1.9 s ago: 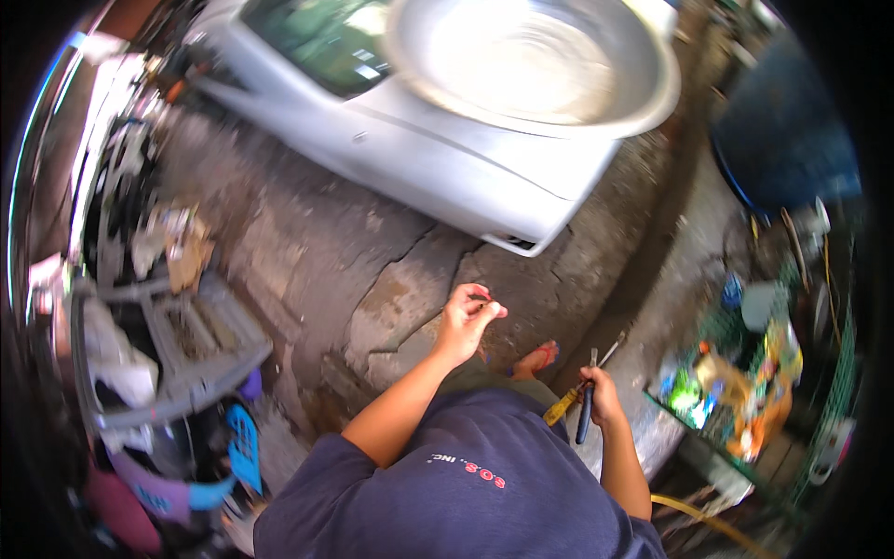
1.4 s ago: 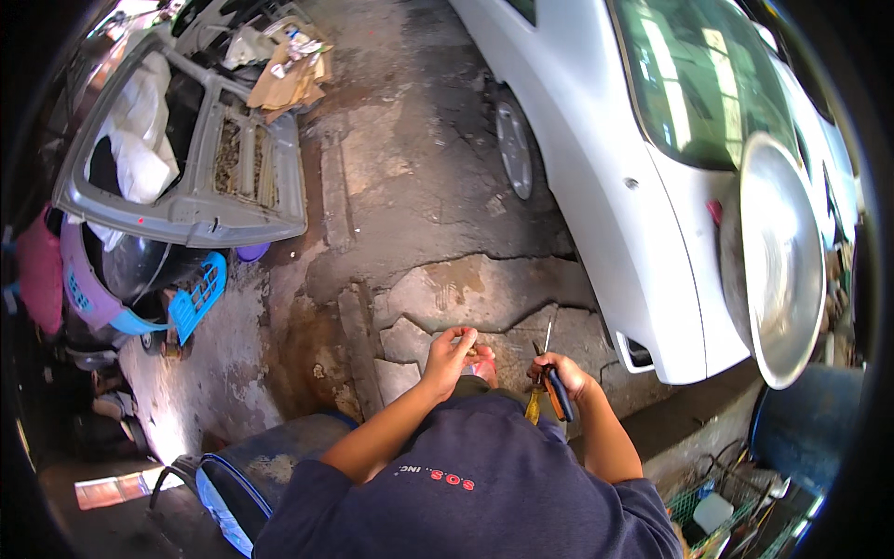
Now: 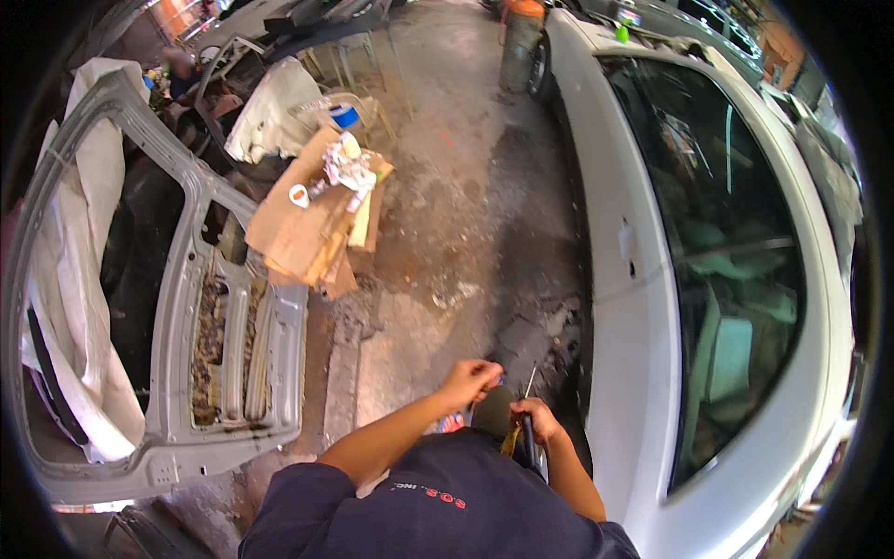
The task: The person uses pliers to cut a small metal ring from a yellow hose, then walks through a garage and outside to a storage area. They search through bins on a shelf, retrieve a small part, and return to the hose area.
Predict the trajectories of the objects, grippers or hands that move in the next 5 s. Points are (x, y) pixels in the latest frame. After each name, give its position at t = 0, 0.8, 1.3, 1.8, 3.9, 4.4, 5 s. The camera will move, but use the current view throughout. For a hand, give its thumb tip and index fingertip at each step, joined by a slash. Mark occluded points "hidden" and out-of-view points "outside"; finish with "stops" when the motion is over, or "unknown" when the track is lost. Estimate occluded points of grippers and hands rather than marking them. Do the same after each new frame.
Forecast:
bunch of pliers and screwdrivers: (522, 426) (507, 148) (487, 68) (468, 27) outside (579, 1) (627, 27)
left hand: (498, 367)/(497, 377) (489, 146)/(487, 158) (476, 74)/(481, 80) (461, 36)/(463, 39) outside outside/(578, 2) (638, 13)/(639, 15)
right hand: (516, 404)/(515, 414) (492, 147)/(491, 153) (478, 68)/(481, 74) (463, 25)/(462, 32) outside outside/(578, 2) (631, 27)/(629, 27)

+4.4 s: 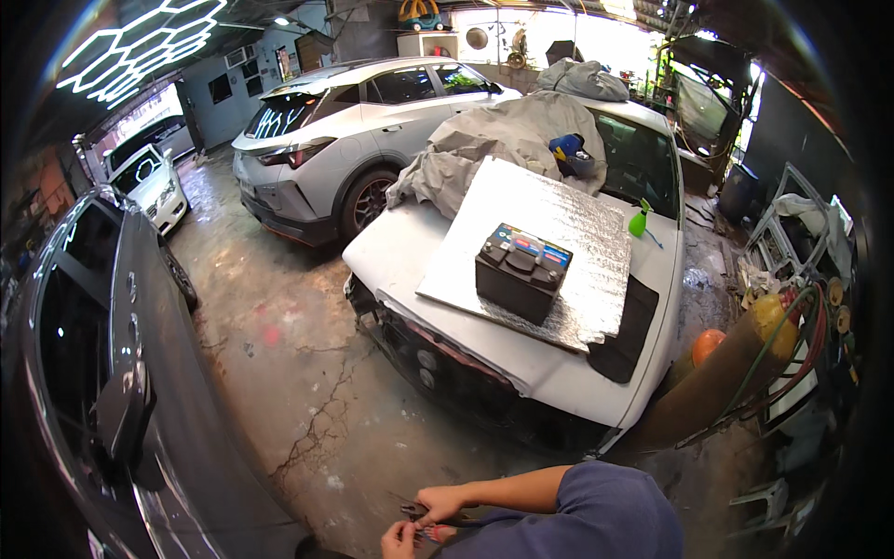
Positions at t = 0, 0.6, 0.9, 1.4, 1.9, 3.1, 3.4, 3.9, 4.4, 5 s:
bunch of pliers and screwdrivers: (430, 513) (340, 377) (305, 340) (265, 285) (235, 253) (236, 205) (234, 195) (232, 181) (230, 170) (232, 166)
small brass fitting with red wire: hidden (257, 348) (217, 310) (196, 233) (186, 220) (184, 175) (185, 167) (189, 151) (193, 145) (196, 140)
left hand: (414, 524)/(417, 520) (252, 354)/(257, 354) (216, 313)/(217, 314) (197, 237)/(195, 237) (185, 221)/(184, 221) (183, 176)/(183, 175) (183, 168)/(185, 167) (189, 152)/(188, 151) (181, 137)/(180, 137) (196, 140)/(195, 140)
right hand: (421, 526)/(426, 516) (323, 373)/(327, 376) (293, 336)/(294, 338) (264, 279)/(265, 280) (231, 254)/(233, 253) (232, 209)/(234, 210) (235, 207)/(238, 208) (230, 193)/(233, 195) (228, 170)/(230, 171) (228, 168)/(230, 168)

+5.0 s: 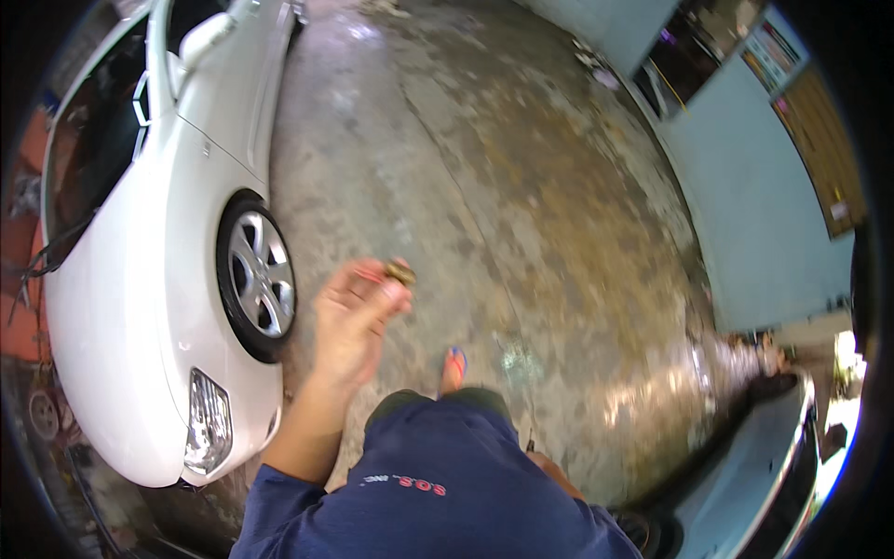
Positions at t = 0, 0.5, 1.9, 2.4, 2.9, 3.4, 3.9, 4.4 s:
bunch of pliers and screwdrivers: (531, 444) (544, 262) (439, 30) (418, 5) outside outside outside outside
small brass fitting with red wire: (400, 274) (388, 69) outside hidden hidden hidden hidden hidden
left hand: (391, 292)/(381, 267) (390, 76)/(383, 65) outside outside outside outside outside outside
right hand: (517, 459)/(523, 464) (530, 252)/(535, 257) (429, 30)/(436, 34) (413, 4)/(415, 7) outside outside outside outside

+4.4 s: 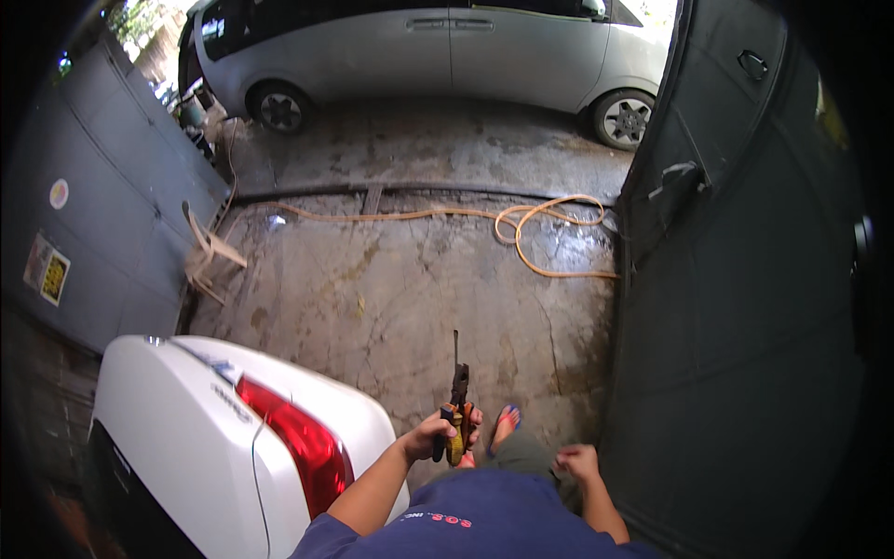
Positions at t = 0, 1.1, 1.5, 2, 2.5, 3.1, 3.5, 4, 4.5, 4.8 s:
bunch of pliers and screwdrivers: (455, 419) (539, 123) (587, 100) (602, 78) (659, 89) (713, 115) (733, 124) (742, 137) (735, 136) hidden
left hand: (452, 435)/(475, 420) (539, 122)/(544, 127) (580, 98)/(583, 105) (603, 77)/(606, 83) (660, 88)/(663, 94) (714, 110)/(715, 112) (734, 119)/(733, 123) (693, 120)/(691, 120) (694, 119)/(693, 118) (707, 93)/(706, 91)
right hand: (558, 458)/(557, 455) (604, 250)/(604, 253) (608, 206)/(607, 206) (625, 116)/(625, 117) (659, 104)/(656, 104) (714, 119)/(713, 119) (735, 129)/(733, 129) (745, 138)/(744, 139) (738, 137)/(738, 139) (728, 118)/(728, 120)

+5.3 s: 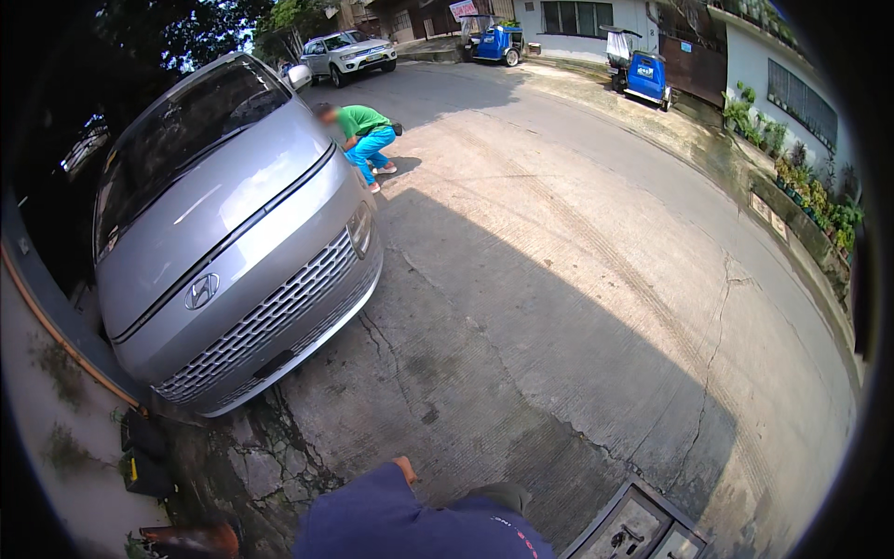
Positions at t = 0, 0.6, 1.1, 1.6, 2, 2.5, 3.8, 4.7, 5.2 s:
left hand: (419, 475)/(413, 470) (571, 405)/(568, 400) (627, 395)/(621, 392) (640, 401)/(633, 395) (654, 386)/(647, 384) (660, 376)/(655, 376) unknown
right hand: (543, 465)/(541, 471) (607, 378)/(605, 386) (646, 358)/(645, 365) (670, 349)/(668, 357) (686, 346)/(685, 353) (732, 408)/(730, 413) unknown

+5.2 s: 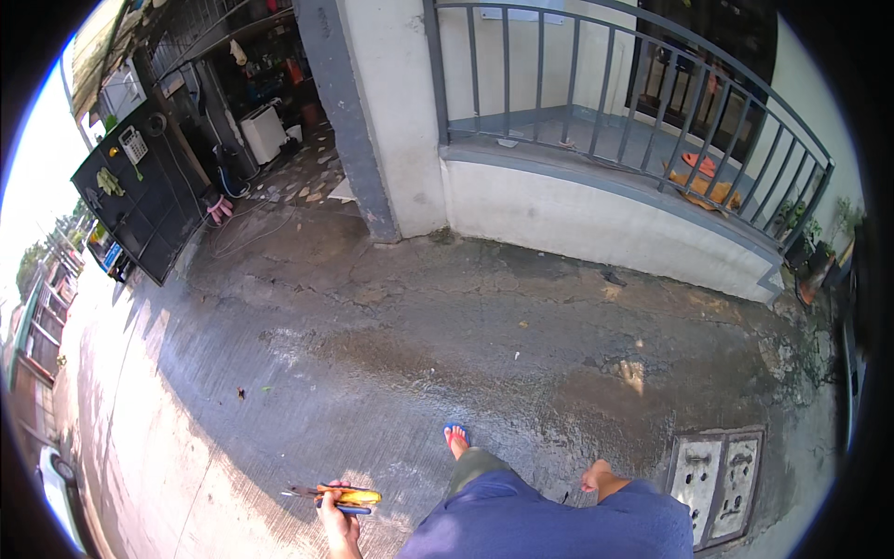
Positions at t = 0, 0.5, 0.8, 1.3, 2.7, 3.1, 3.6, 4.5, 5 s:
bunch of pliers and screwdrivers: (339, 498) (284, 366) (264, 306) (282, 202) (300, 127) (304, 120) (315, 114) (314, 116) hidden
left hand: (339, 489)/(336, 480) (285, 360)/(286, 357) (265, 298)/(267, 299) (283, 194)/(283, 194) (267, 184)/(267, 186) (274, 154)/(274, 154) (279, 149)/(278, 151) (280, 127)/(280, 129) (291, 124)/(291, 126)
right hand: (583, 481)/(583, 483) (399, 313)/(401, 317) (324, 255)/(324, 258) (292, 204)/(289, 206) (305, 123)/(305, 125) (309, 117)/(308, 118) (318, 112)/(318, 113) (317, 114)/(318, 116) (305, 121)/(305, 122)

